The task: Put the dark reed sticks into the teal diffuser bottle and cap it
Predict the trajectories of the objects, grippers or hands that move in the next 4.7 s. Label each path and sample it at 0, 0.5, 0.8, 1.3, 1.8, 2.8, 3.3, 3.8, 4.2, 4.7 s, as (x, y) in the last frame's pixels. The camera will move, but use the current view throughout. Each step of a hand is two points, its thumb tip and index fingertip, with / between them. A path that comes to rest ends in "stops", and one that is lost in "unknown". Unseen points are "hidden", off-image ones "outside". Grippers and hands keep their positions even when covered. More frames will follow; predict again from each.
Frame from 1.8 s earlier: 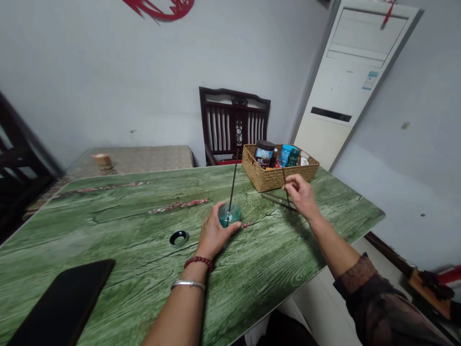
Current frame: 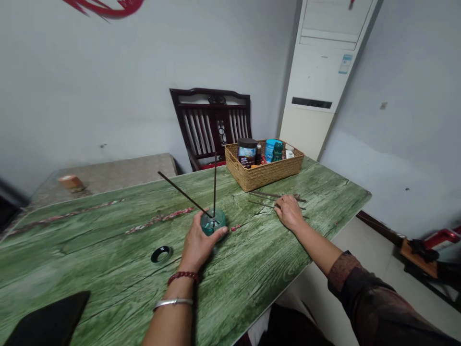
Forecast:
dark reed stick: (274, 197) (266, 182) (227, 171) (204, 189) (184, 204) stops
dark reed stick: hidden hidden hidden hidden (276, 197) (271, 184) (219, 174) (212, 205) stops
right hand: (276, 208)/(275, 205) (270, 185)/(270, 186) (235, 169)/(240, 171) (209, 193)/(214, 195) (282, 196)/(280, 194) (273, 189)/(271, 187) (213, 183)/(215, 180) (221, 204)/(218, 196) (285, 197)/(282, 193) (281, 201)/(281, 200)

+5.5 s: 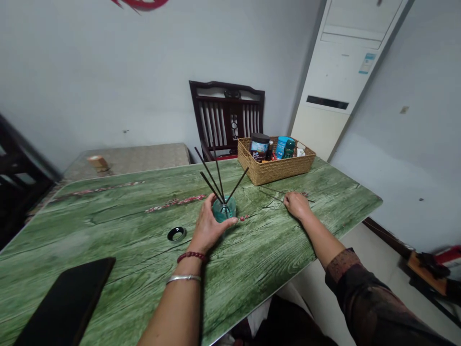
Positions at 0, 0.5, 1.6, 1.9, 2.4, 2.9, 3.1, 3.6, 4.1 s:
teal glass diffuser bottle: (224, 210) (226, 213) (225, 214) (225, 214) (225, 214) (226, 213) (226, 212) (221, 206) (208, 183)
dark reed stick: (281, 199) (266, 161) (217, 178) (217, 178) (217, 178) hidden hidden hidden hidden
dark reed stick: hidden hidden (283, 193) (284, 200) (275, 169) (230, 175) (224, 179) hidden hidden
bunch of dark reed sticks: hidden hidden hidden hidden hidden hidden hidden (213, 172) (196, 148)
left hand: (233, 218)/(217, 194) (234, 221)/(223, 200) (235, 219)/(225, 204) (235, 219)/(225, 204) (236, 219)/(225, 203) (237, 220)/(227, 204) (237, 221)/(225, 201) (231, 210)/(219, 199) (214, 181)/(203, 171)
right hand: (286, 200)/(285, 202) (261, 166)/(264, 166) (289, 195)/(287, 190) (285, 199)/(285, 199) (273, 174)/(271, 170) (228, 181)/(225, 178) (226, 195)/(222, 194) (247, 203)/(243, 202) (245, 206)/(241, 207)

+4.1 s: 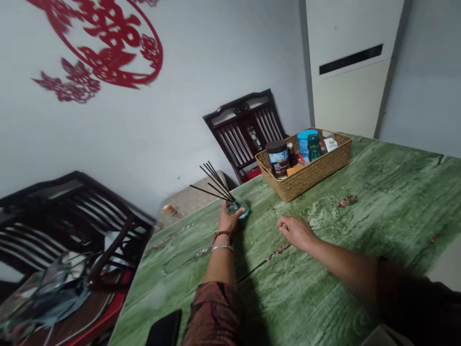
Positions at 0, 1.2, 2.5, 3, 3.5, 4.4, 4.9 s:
teal glass diffuser bottle: (240, 210) (234, 216) hidden hidden (257, 245) stops
black and silver ring cap: (217, 287) (217, 287) (217, 287) (217, 287) (217, 287) (217, 278) (236, 252)
bunch of dark reed sticks: (216, 185) (215, 189) hidden (226, 233) (225, 222) (330, 210) (333, 209)
left hand: (244, 208)/(233, 200) (237, 253)/(222, 233) unknown
right hand: (281, 228)/(278, 229) (270, 234)/(261, 212) (244, 246)/(248, 220) (233, 245)/(233, 233) (221, 209)/(228, 211) (318, 210)/(324, 202) (262, 260)/(257, 225)

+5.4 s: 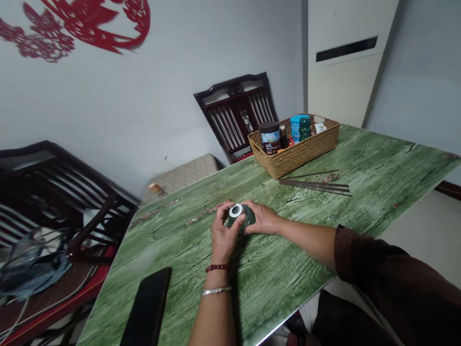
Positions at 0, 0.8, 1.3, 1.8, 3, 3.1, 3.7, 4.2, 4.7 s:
left hand: (244, 214)/(234, 205) (239, 216)/(233, 201) (242, 216)/(227, 198) (244, 218)/(232, 200) (208, 225)/(209, 230) (195, 236)/(204, 246) (230, 242)/(222, 259) (230, 241)/(220, 259) (238, 216)/(230, 197)
right hand: (242, 233)/(238, 207) (242, 235)/(238, 209) (241, 236)/(238, 210) (242, 236)/(238, 210) (242, 218)/(247, 201) (250, 197)/(260, 199) (264, 221)/(283, 225) (263, 222)/(283, 228) (241, 234)/(239, 205)

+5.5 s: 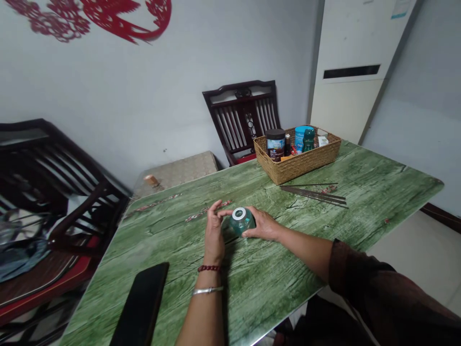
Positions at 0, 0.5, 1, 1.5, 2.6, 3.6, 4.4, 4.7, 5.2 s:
teal glass diffuser bottle: (243, 222) (243, 220) (244, 222) (242, 218) (253, 213) stops
black and silver ring cap: (239, 213) (238, 211) (210, 228) (210, 233) stops
dark reed stick: hidden hidden hidden hidden hidden (291, 175) (252, 182) stops
left hand: (215, 214)/(222, 202) (245, 216)/(232, 202) (216, 231)/(213, 222) (228, 229)/(219, 209) (262, 217)/(250, 202) stops
right hand: (242, 237)/(242, 211) (242, 237)/(242, 212) (243, 237)/(242, 211) (255, 219)/(253, 201) (309, 196)/(307, 194) (295, 183)/(292, 180) (249, 191)/(252, 188) (286, 185)/(284, 184) (309, 196)/(307, 192)

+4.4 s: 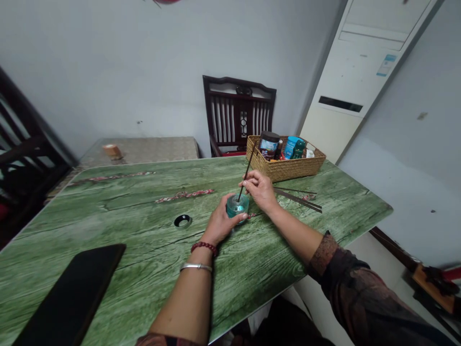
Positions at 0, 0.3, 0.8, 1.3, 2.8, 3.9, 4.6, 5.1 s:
dark reed stick: hidden hidden hidden (291, 199) (246, 184) stops
dark reed stick: hidden hidden hidden hidden hidden (291, 196) (267, 158) (254, 164)
right hand: (241, 181)/(243, 179) (275, 184)/(273, 184) (291, 201)/(289, 197) (291, 203)/(290, 203) (285, 186)/(281, 184) (291, 196)/(290, 197) (262, 160)/(266, 161) (249, 169)/(253, 168)

